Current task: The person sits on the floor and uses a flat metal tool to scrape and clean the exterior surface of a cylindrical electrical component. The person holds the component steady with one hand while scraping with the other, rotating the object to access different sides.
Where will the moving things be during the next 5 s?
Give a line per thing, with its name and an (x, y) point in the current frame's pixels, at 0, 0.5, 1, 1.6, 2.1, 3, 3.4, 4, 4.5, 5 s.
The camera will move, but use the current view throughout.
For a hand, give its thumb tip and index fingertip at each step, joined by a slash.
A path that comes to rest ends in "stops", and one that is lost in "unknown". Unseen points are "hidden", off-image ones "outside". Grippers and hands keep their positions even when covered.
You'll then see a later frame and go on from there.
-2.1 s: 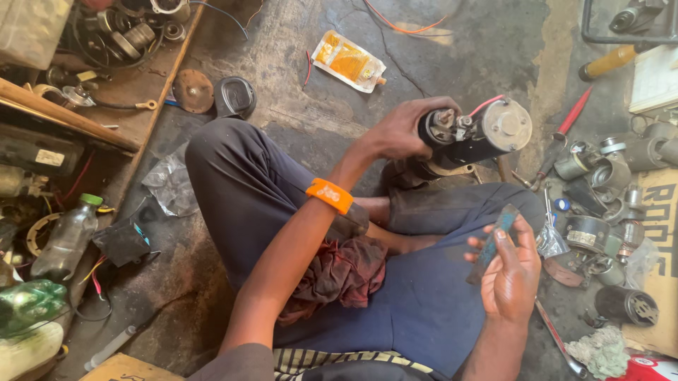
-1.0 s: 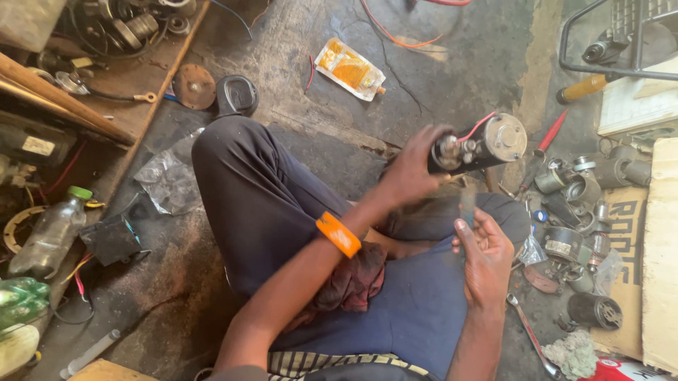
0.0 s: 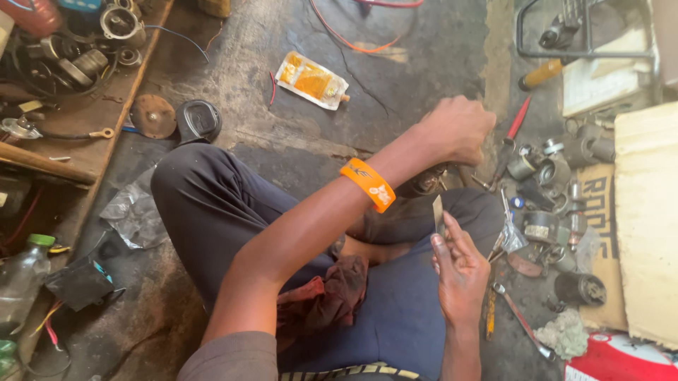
black starter motor with silver end cap: (441, 157) (431, 157) (430, 157) (427, 154) (427, 154) (439, 154) stops
flat blue metal scraper blade: (440, 225) (439, 219) (437, 218) (444, 212) (445, 211) (452, 222) (454, 217) (460, 212) (455, 218) (454, 212)
left hand: (469, 148)/(472, 135) (467, 136)/(463, 128) (467, 137)/(463, 128) (470, 128)/(459, 121) (472, 128)/(460, 124) (465, 160)/(433, 106) stops
right hand: (433, 239)/(443, 214) (431, 225)/(445, 202) (433, 216)/(441, 207) (439, 219)/(446, 213) (440, 219)/(447, 214) (455, 206)/(461, 183) (458, 206)/(461, 182) (462, 204)/(464, 181) (457, 203)/(460, 179) (454, 201)/(458, 179)

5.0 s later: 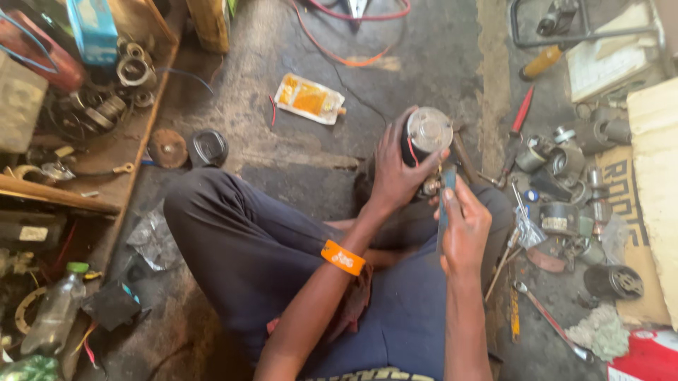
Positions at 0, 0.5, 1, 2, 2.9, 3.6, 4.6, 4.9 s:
black starter motor with silver end cap: (422, 151) (422, 155) (424, 155) (425, 154) (423, 156) (406, 148) stops
flat blue metal scraper blade: (446, 208) (446, 211) (444, 213) (457, 210) (474, 230) (430, 162) (436, 156) (474, 175)
left hand: (445, 155)/(412, 110) (445, 157)/(414, 113) (444, 157)/(414, 113) (448, 156)/(416, 111) (441, 199)/(400, 128) (384, 179)/(419, 113) (392, 178)/(413, 117) (395, 180)/(413, 121)
right hand: (443, 198)/(446, 176) (444, 201)/(450, 180) (443, 196)/(447, 175) (458, 198)/(460, 177) (475, 224)/(476, 198) (441, 172)/(433, 151) (451, 159)/(438, 143) (479, 182)/(479, 165)

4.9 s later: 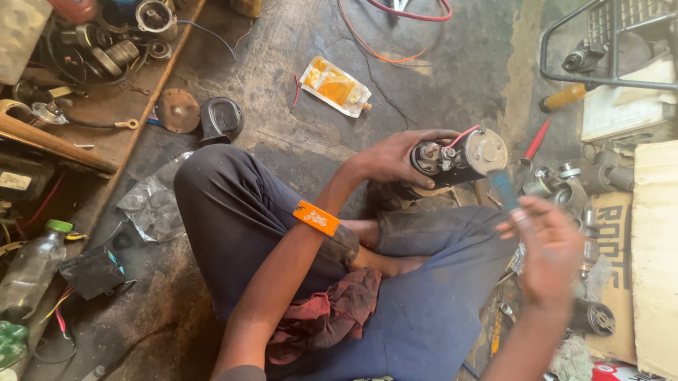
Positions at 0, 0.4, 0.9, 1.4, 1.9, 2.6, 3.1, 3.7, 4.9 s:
black starter motor with silver end cap: (449, 163) (458, 167) (460, 173) (462, 176) (465, 174) (461, 169) (460, 172) (453, 185) (453, 181)
flat blue metal scraper blade: (512, 205) (448, 251) (439, 266) (428, 259) (423, 259) (444, 209) (439, 218) (450, 221) (449, 227)
left hand: (430, 193)/(461, 137) (453, 190)/(470, 127) (449, 195)/(465, 143) (446, 193)/(461, 147) (455, 197)/(456, 147) (448, 190)/(444, 144) (439, 189)/(444, 152) (432, 194)/(444, 160) (430, 189)/(440, 159)
right hand: (515, 214)/(519, 196) (452, 257)/(446, 249) (439, 267)/(434, 268) (431, 260)/(425, 260) (429, 259)/(423, 256) (450, 193)/(464, 174) (446, 206)/(462, 185) (455, 209)/(467, 187) (452, 219)/(467, 194)

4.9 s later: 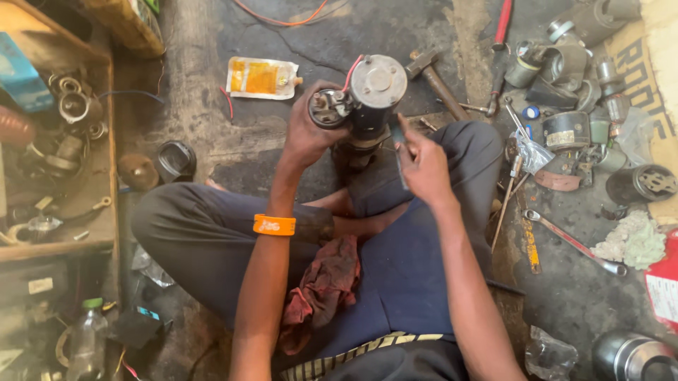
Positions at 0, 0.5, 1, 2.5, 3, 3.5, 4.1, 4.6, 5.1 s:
flat blue metal scraper blade: (400, 155) (390, 135) (394, 138) (392, 141) (390, 138) (398, 139) (390, 142) (393, 149) (389, 153)
left hand: (350, 131)/(342, 98) (351, 127)/(336, 94) (349, 131)/(337, 95) (349, 129)/(336, 94) (348, 129)/(335, 95) (345, 131)/(334, 97) (349, 132)/(332, 96) (371, 198)/(336, 160) (375, 206)/(357, 177)
right hand: (399, 146)/(402, 114) (388, 112)/(390, 95) (394, 116)/(392, 100) (391, 123)/(392, 102) (388, 115)/(390, 96) (390, 117)/(390, 98) (385, 125)/(392, 105) (390, 139)/(395, 116) (387, 130)/(395, 106)

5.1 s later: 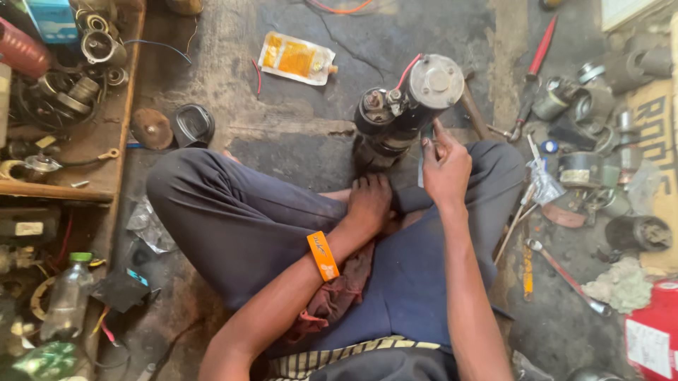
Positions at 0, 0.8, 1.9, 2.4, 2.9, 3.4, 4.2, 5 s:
flat blue metal scraper blade: (424, 159) (431, 142) (428, 155) (428, 154) (430, 155) (426, 143) stops
right hand: (428, 136)/(440, 113) (431, 122)/(437, 104) (426, 152)/(436, 124) (426, 148)/(436, 122) (432, 142)/(446, 118) (427, 126)/(440, 102) stops

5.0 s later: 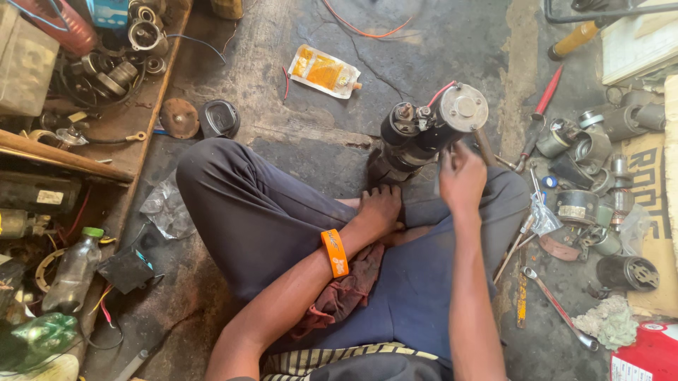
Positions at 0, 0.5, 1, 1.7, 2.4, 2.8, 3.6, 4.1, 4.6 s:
flat blue metal scraper blade: (442, 167) (442, 163) (444, 165) (439, 172) (440, 187) stops
right hand: (446, 152)/(452, 137) (447, 145)/(451, 133) (447, 149)/(454, 133) (444, 156)/(453, 137) (442, 183)/(453, 161) (446, 183)/(455, 162) (444, 178)/(452, 157) stops

